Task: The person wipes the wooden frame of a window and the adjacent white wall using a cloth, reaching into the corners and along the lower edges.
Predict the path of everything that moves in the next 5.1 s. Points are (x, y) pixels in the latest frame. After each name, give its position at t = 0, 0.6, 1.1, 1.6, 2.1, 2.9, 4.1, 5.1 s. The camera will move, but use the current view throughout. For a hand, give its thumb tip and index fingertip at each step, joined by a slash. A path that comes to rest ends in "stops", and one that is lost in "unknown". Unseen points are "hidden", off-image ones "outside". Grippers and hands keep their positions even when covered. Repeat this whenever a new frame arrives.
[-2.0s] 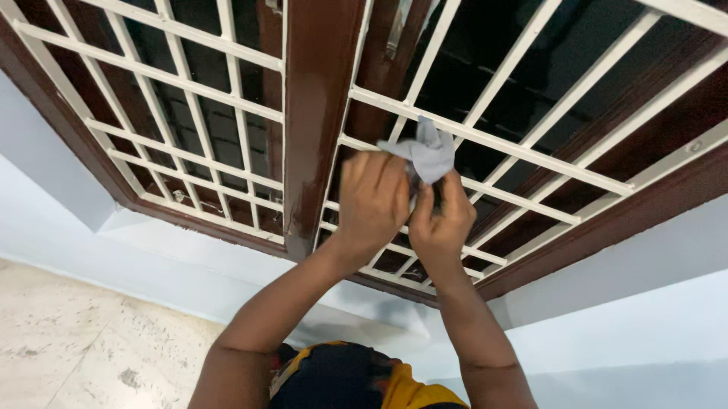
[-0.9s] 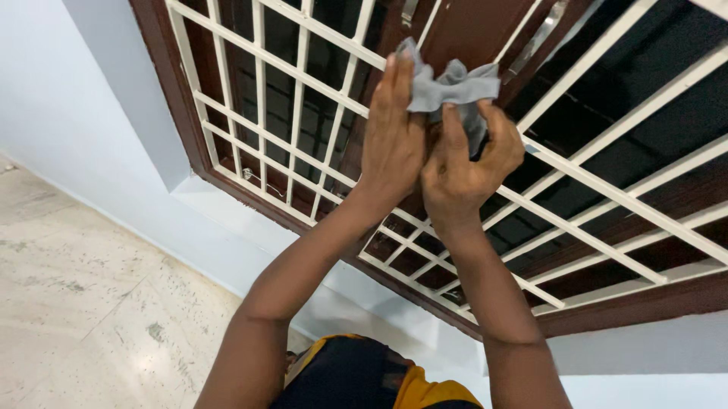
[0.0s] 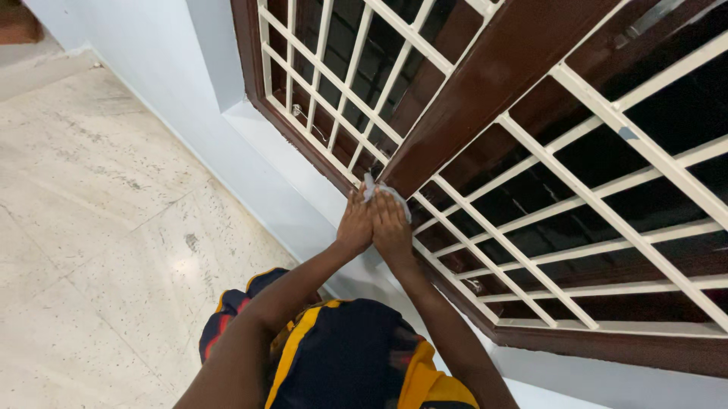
grey cleaning cloth: (384, 193) (383, 247) (458, 315) (468, 334) (458, 325) (354, 236) (306, 132) (349, 177)
left hand: (376, 220)/(377, 191) (381, 278)/(375, 253) (443, 342)/(441, 314) (447, 339)/(458, 328) (439, 345)/(459, 322) (340, 267)/(353, 238) (303, 161)/(305, 137) (350, 207)/(362, 188)
right hand: (376, 217)/(374, 196) (384, 273)/(381, 253) (453, 337)/(452, 318) (461, 353)/(475, 340) (422, 346)/(459, 327) (329, 270)/(355, 239) (296, 181)/(308, 134) (329, 208)/(336, 179)

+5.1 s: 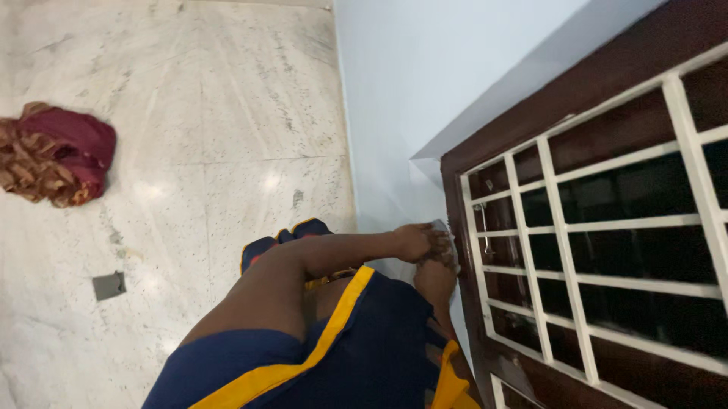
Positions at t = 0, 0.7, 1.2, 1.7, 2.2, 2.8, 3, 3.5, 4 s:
grey cleaning cloth: (442, 236) (422, 158) (412, 157) (403, 169) (397, 208) (411, 302) (422, 349) outside outside
left hand: (423, 265)/(447, 254) (403, 177)/(422, 161) (389, 169)/(413, 156) (387, 178)/(404, 164) (378, 218)/(399, 201) (391, 315)/(413, 300) (401, 361)/(424, 350) outside outside
right hand: (403, 250)/(429, 229) (395, 186)/(419, 163) (384, 177)/(406, 155) (377, 193)/(403, 172) (372, 233)/(399, 212) (381, 332)/(415, 316) (402, 389)/(430, 364) outside outside

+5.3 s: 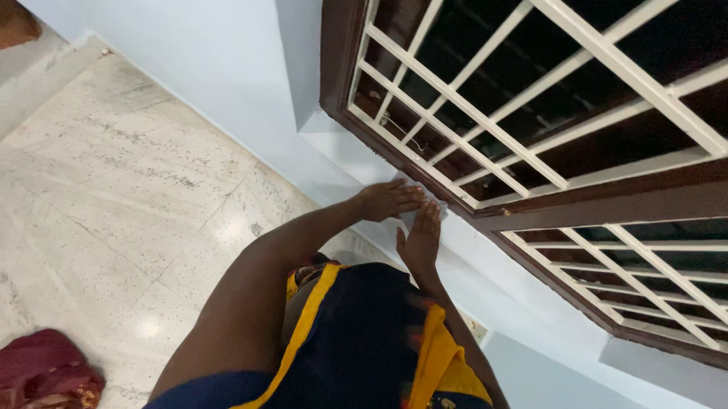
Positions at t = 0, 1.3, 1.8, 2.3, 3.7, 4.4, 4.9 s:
grey cleaning cloth: (421, 195) (347, 137) (416, 212) (509, 293) (513, 284) (479, 267) (394, 210)
left hand: (400, 220)/(423, 203) (334, 187)/(343, 133) (397, 246)/(413, 198) (500, 320)/(506, 296) (490, 306)/(514, 281) (452, 276)/(477, 265) (374, 227)/(395, 209)
right hand: (401, 228)/(429, 203) (345, 176)/(352, 142) (430, 238)/(428, 217) (534, 296)/(510, 287) (506, 301)/(522, 284) (463, 286)/(485, 263) (390, 235)/(405, 209)

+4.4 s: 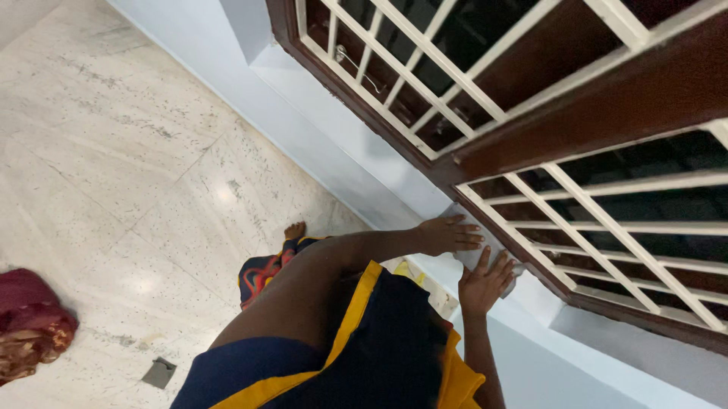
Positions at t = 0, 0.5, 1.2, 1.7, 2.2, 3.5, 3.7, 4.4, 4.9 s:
grey cleaning cloth: (482, 249) (407, 184) (330, 114) (322, 120) (376, 172) (473, 270) (467, 277) (467, 303) (469, 279)
left hand: (454, 255)/(480, 247) (385, 198)/(408, 183) (315, 139)/(331, 110) (316, 143)/(322, 105) (362, 187)/(377, 159) (442, 250)/(443, 245) (444, 241)/(445, 243) (468, 279)/(472, 276) (442, 222)/(450, 216)
right hand: (464, 266)/(489, 245) (399, 209)/(418, 184) (332, 140)/(335, 109) (322, 150)/(329, 118) (374, 198)/(384, 169) (512, 292)/(506, 287) (508, 301)/(505, 296) (516, 302)/(490, 281) (495, 313)/(508, 298)

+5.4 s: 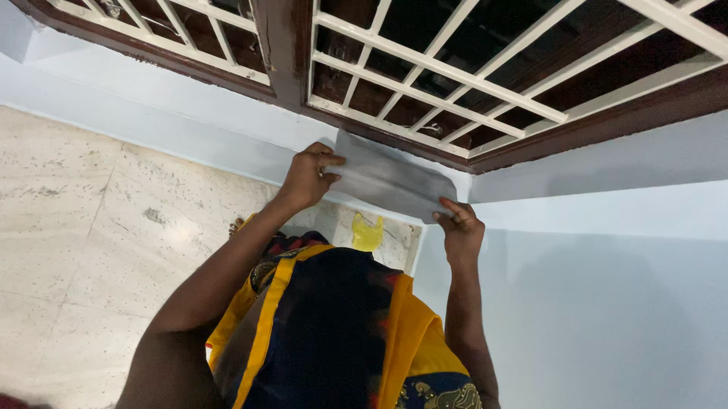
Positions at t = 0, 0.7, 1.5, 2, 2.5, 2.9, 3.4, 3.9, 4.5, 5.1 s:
grey cleaning cloth: (391, 178) (387, 161) (424, 172) (427, 176) (367, 163) (319, 144) (245, 118) (176, 77) (159, 80) (267, 134)
left hand: (340, 181)/(345, 160) (350, 147)/(347, 138) (407, 187)/(427, 164) (406, 189)/(427, 171) (347, 178)/(367, 158) (300, 164)/(316, 138) (227, 142)/(243, 114) (144, 81)/(161, 52) (152, 120)/(141, 58) (264, 169)/(256, 117)
right hand: (437, 217)/(440, 202) (427, 170)/(434, 158) (420, 193)/(430, 162) (412, 200)/(442, 170) (360, 185)/(383, 157) (312, 166)/(334, 135) (254, 142)/(258, 111) (169, 109)/(159, 61) (177, 122)/(155, 80) (283, 165)/(271, 131)

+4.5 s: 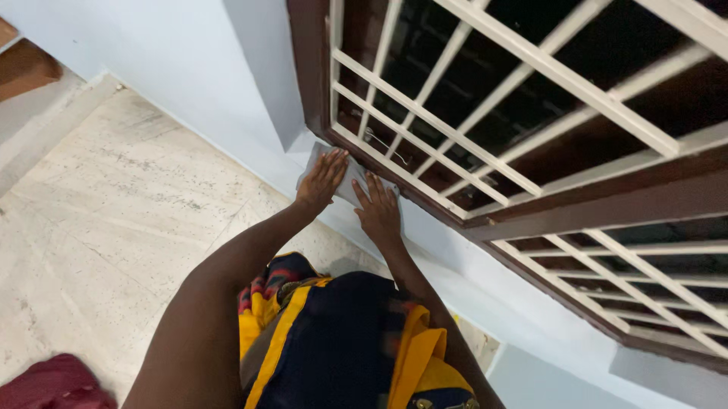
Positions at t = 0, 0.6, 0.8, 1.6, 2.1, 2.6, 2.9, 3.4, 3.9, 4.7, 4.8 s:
grey cleaning cloth: (353, 178) (419, 239) (450, 261) (539, 316) (529, 309) (459, 271) (416, 243) (370, 188) (359, 176) (381, 197) (388, 203)
left hand: (330, 202)/(346, 160) (403, 265)/(414, 222) (427, 285)/(446, 246) (518, 339)/(545, 312) (508, 327)/(531, 303) (437, 278)/(456, 266) (387, 240)/(413, 234) (345, 192)/(367, 185) (339, 175)/(354, 159) (366, 206)/(380, 189) (373, 216)/(387, 198)
right hand: (354, 212)/(354, 181) (425, 269)/(429, 241) (457, 291)/(465, 260) (543, 338)/(560, 315) (516, 329)/(547, 306) (439, 290)/(468, 268) (399, 272)/(427, 245) (360, 227)/(378, 192) (343, 209)/(360, 168) (370, 229)/(387, 195) (377, 235)/(395, 201)

